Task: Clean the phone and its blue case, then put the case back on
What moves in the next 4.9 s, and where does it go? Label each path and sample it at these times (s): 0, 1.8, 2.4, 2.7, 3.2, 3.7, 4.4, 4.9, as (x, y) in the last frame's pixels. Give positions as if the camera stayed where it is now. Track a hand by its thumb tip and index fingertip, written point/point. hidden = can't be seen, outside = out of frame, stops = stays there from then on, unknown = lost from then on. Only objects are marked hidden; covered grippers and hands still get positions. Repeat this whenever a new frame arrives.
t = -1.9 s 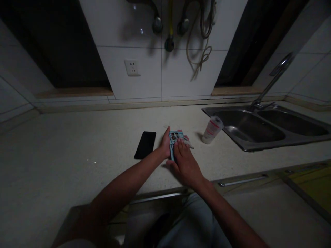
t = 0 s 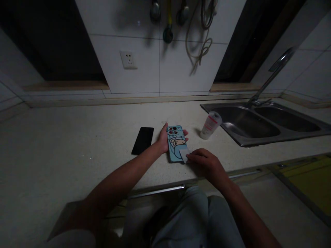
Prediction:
black smartphone: (143, 141) (143, 141) (143, 141) (147, 143) (142, 143) (156, 132) (164, 143) (167, 143)
small white wipe: (185, 156) (190, 126) (182, 133) (182, 133) (182, 133) (182, 132) (183, 130) (178, 126)
left hand: (167, 124)/(181, 127) (179, 130)/(168, 122) (180, 138)/(176, 126) (160, 134)/(152, 127) (152, 136)/(142, 131) (157, 120)/(158, 123) (156, 122)/(172, 128) (157, 123)/(174, 128)
right hand: (191, 160)/(184, 157) (191, 120)/(190, 122) (182, 126)/(181, 128) (182, 127)/(180, 129) (182, 126)/(180, 128) (183, 125)/(180, 128) (184, 124)/(182, 126) (179, 123)/(176, 122)

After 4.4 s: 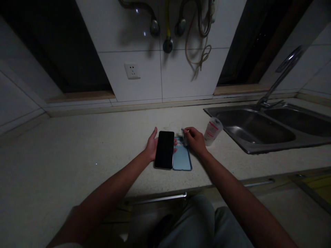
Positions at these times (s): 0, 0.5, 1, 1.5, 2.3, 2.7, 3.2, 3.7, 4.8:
small white wipe: (184, 136) (178, 133) (162, 147) (162, 160) (159, 145) (163, 160) (166, 129) (167, 136) (159, 130)
right hand: (184, 131)/(183, 132) (179, 130)/(176, 129) (159, 163)/(154, 155) (168, 173)/(160, 162) (156, 162)/(154, 146) (167, 182)/(162, 164) (165, 141)/(165, 130) (162, 155)/(167, 136) (154, 146)/(155, 134)

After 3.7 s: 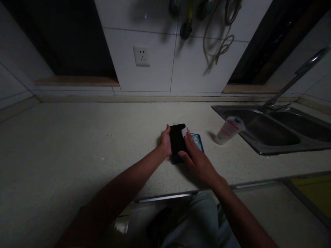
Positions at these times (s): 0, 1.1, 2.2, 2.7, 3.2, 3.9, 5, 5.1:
small white wipe: (185, 132) (173, 125) (182, 158) (175, 156) (192, 146) (185, 127) (190, 137) (189, 134)
left hand: (169, 124)/(185, 126) (168, 123)/(186, 124) (174, 125)/(189, 129) (171, 127)/(185, 127) (172, 126)/(187, 128) (175, 126)/(188, 129) stops
right hand: (180, 153)/(183, 133) (169, 142)/(168, 129) (192, 167)/(185, 165) (181, 163)/(179, 164) (200, 151)/(198, 151) (190, 124)/(187, 128) (187, 132)/(186, 137) (188, 131)/(188, 136)

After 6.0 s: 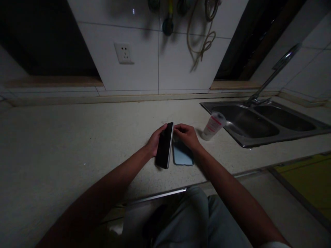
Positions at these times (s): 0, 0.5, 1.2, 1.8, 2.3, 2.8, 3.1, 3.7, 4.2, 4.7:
black smartphone: (164, 145) (165, 144) (168, 143) (168, 145) (169, 144) (168, 144) (169, 145) (171, 144) stops
blue cartoon phone case: (183, 151) (183, 151) (183, 151) (183, 151) (183, 148) (179, 151) (179, 152) (176, 160) (182, 162) (183, 163)
small white wipe: (175, 135) (184, 122) (199, 138) stops
left hand: (167, 125)/(173, 130) (166, 125)/(173, 129) (166, 127)/(172, 131) (166, 129)/(172, 131) (169, 134)/(171, 131) (167, 138)/(165, 127) (167, 138)/(163, 126) (171, 136)/(164, 124) (170, 128)/(167, 129) (169, 129)/(166, 131)
right hand: (172, 129)/(172, 131) (184, 123)/(188, 122) (200, 145)/(199, 135) (189, 148)/(189, 145) (186, 144)/(183, 142) (177, 142)/(177, 139) (176, 144)/(173, 142) (173, 149)/(171, 140) (179, 148)/(177, 138) (177, 148)/(176, 138)

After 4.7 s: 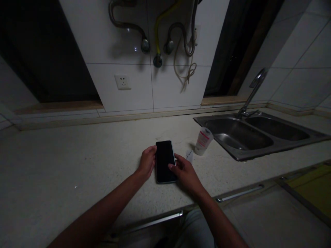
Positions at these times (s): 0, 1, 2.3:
blue cartoon phone case: (168, 181) (171, 174) (174, 155)

